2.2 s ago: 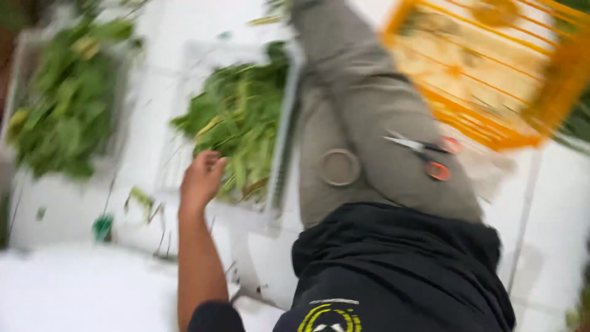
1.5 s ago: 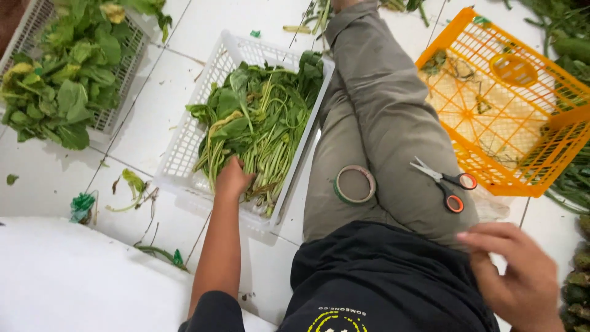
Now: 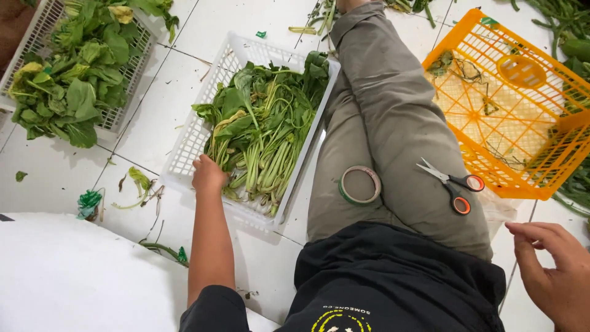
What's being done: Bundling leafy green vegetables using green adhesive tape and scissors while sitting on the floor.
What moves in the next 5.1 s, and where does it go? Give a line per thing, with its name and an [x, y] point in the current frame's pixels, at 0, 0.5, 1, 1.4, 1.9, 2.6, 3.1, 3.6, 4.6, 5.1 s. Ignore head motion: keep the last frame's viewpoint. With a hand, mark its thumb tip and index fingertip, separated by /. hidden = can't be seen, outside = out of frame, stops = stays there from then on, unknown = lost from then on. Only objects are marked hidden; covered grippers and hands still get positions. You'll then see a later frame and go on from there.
roll of green tape: [360, 185] [360, 185] [360, 185] [360, 185] [360, 185] [360, 185] [358, 188] [357, 190] [418, 240] [418, 241]
black and orange scissors: [451, 183] [451, 183] [451, 183] [451, 183] [451, 183] [451, 183] [460, 219] [470, 222] [468, 213] [468, 213]
bunch of leafy greens: [226, 131] [230, 129] [220, 100] [213, 103] [318, 34] [409, 114] [447, 136] stops
left hand: [226, 175]/[207, 162] [209, 161]/[198, 148] [183, 131]/[176, 130] [178, 116]/[173, 109] [298, 62]/[304, 57] [389, 157]/[380, 147] [386, 173]/[385, 169] [363, 215]/[357, 163] [412, 232]/[416, 216] [417, 239]/[420, 216]
right hand: [518, 238]/[514, 225] [514, 243]/[508, 232] [502, 247]/[495, 232] [497, 246]/[492, 228] [491, 242]/[484, 227] [443, 217]/[451, 186] [464, 250]/[476, 219] [470, 261]/[474, 234] [439, 266]/[438, 242] [449, 267]/[444, 247]

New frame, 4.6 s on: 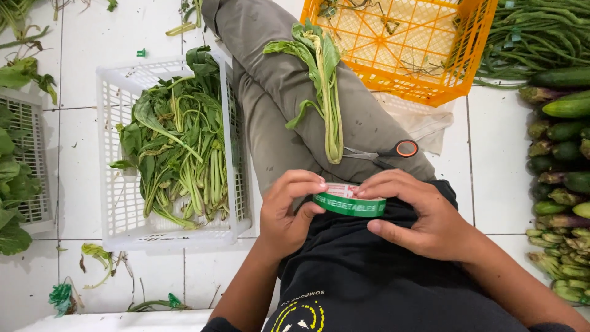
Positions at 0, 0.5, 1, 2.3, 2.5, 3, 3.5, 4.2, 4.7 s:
roll of green tape: [348, 200] [347, 202] [352, 204] [338, 222] [342, 220] [354, 218] [347, 228] [342, 225] [343, 236]
left hand: [326, 203]/[327, 183] [330, 210]/[329, 183] [342, 211]/[344, 189] [344, 201]/[350, 192] [346, 194]/[352, 189] [354, 201]/[360, 186] [332, 203]/[348, 197] [352, 234]/[346, 205] [344, 228]/[340, 212]
right hand: [369, 221]/[360, 198] [377, 219]/[364, 202] [380, 223]/[369, 209] [370, 219]/[364, 216] [368, 216]/[372, 217] [369, 208]/[369, 208] [369, 214]/[378, 222] [367, 230]/[365, 219] [363, 231]/[362, 224]

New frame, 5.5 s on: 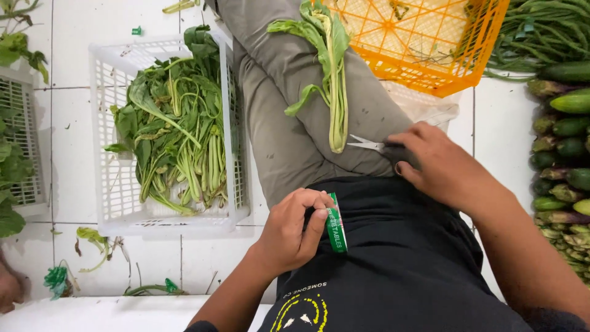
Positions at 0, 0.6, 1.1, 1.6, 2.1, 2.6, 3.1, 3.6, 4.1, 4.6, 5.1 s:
roll of green tape: [335, 223] [330, 212] [329, 211] [328, 210] [327, 210] [329, 210] [327, 209] [336, 212] [333, 206] [302, 158] [303, 158]
black and orange scissors: [387, 149] [408, 167] [376, 222] [368, 221] [367, 222] [371, 219] [413, 160] [408, 163] stops
cut strip of green tape: hidden hidden hidden hidden hidden hidden [317, 183] [329, 192] [376, 234] [460, 191] [447, 191]
left hand: [324, 212]/[322, 208] [328, 214]/[327, 208] [327, 213]/[324, 210] [327, 212]/[325, 208] [326, 211]/[323, 209] [324, 208]/[319, 206] [334, 220]/[306, 180] [347, 225]/[314, 191] [343, 215]/[332, 185] [323, 174]/[305, 134] [351, 130]/[324, 130]
right hand: [403, 169]/[392, 141] [437, 189]/[417, 164] [412, 242]/[382, 210] [400, 242]/[371, 211] [400, 243]/[372, 212] [400, 231]/[377, 212] [429, 186]/[428, 183] [351, 202]/[346, 189] [390, 238]/[394, 232] [468, 208]/[466, 197] [451, 206]/[457, 201]

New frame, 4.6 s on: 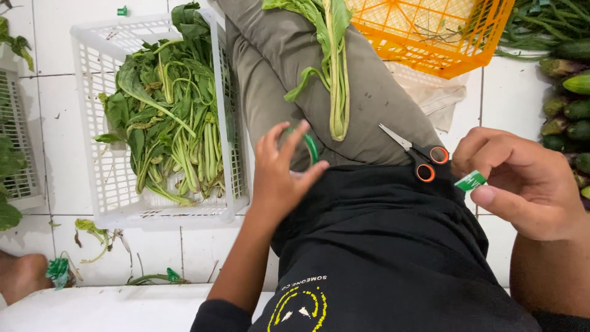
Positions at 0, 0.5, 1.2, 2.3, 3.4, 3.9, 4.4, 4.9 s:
bunch of leafy greens: [334, 62] [338, 62] [362, 62] [379, 84] [414, 93] [401, 93] [384, 93] [366, 97]
cut strip of green tape: [470, 181] [456, 181] [441, 171] [385, 169] [376, 169] [374, 165] [370, 165] [366, 169]
left hand: [325, 165]/[305, 124] [354, 118]/[325, 119] [335, 95]/[361, 88] [353, 150]/[370, 121] [368, 163]/[380, 125] [359, 159]/[375, 139] [356, 158]/[375, 140] [354, 162]/[370, 141]
right hand: [479, 198]/[477, 186] [460, 196]/[467, 191] [449, 189]/[456, 184] [401, 180]/[407, 181] [387, 178]/[399, 185] [391, 170]/[392, 176] [388, 167]/[387, 175] [383, 169]/[382, 176]

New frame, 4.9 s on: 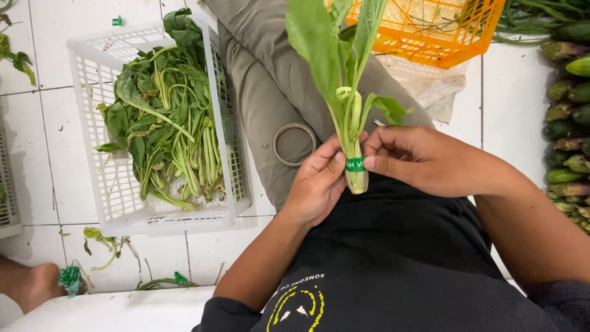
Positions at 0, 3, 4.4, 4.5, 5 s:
bunch of leafy greens: [345, 92] outside hidden hidden hidden
orange plastic crate: [424, 18] [424, 18] [424, 18] [424, 18] outside
left hand: [343, 158]/[358, 136] [164, 135]/[170, 135] [197, 171]/[179, 172] [196, 170]/[178, 171] [189, 165]/[175, 167]
right hand: [371, 163]/[371, 171] outside [428, 118]/[422, 112] [424, 115]/[422, 104] [403, 63]/[400, 50]

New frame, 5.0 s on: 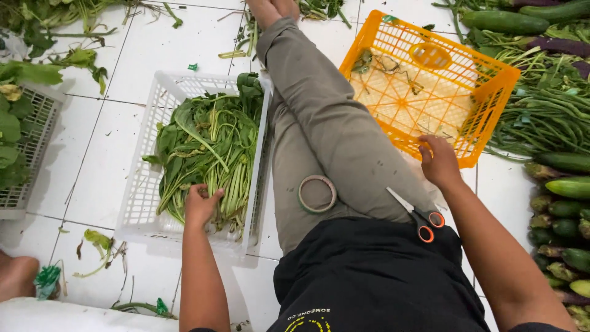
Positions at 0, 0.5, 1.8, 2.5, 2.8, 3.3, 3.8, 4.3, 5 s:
orange plastic crate: [426, 88] [422, 94] [428, 92] [433, 91] [436, 92] [439, 93] [441, 86] [439, 91] [439, 92]
leafy green with thick pale stem: hidden hidden [207, 159] [186, 156] [172, 150] [218, 135] stops
small leafy green stalk: hidden hidden hidden hidden hidden hidden [194, 161] [195, 148] [429, 198]
left hand: [220, 188]/[204, 187] [220, 188]/[205, 187] [218, 187]/[195, 190] [167, 172]/[178, 159] [158, 177]/[165, 159] [201, 184]/[191, 181] [202, 187]/[198, 188] [179, 174]/[183, 158] [396, 246]/[408, 220]
right hand: [420, 148]/[419, 138] [415, 161]/[412, 151] [423, 171]/[421, 156] [431, 168]/[426, 154] [431, 170]/[427, 154] [431, 169]/[428, 154] [432, 168]/[429, 151] [433, 167]/[429, 149] [421, 222]/[403, 205]

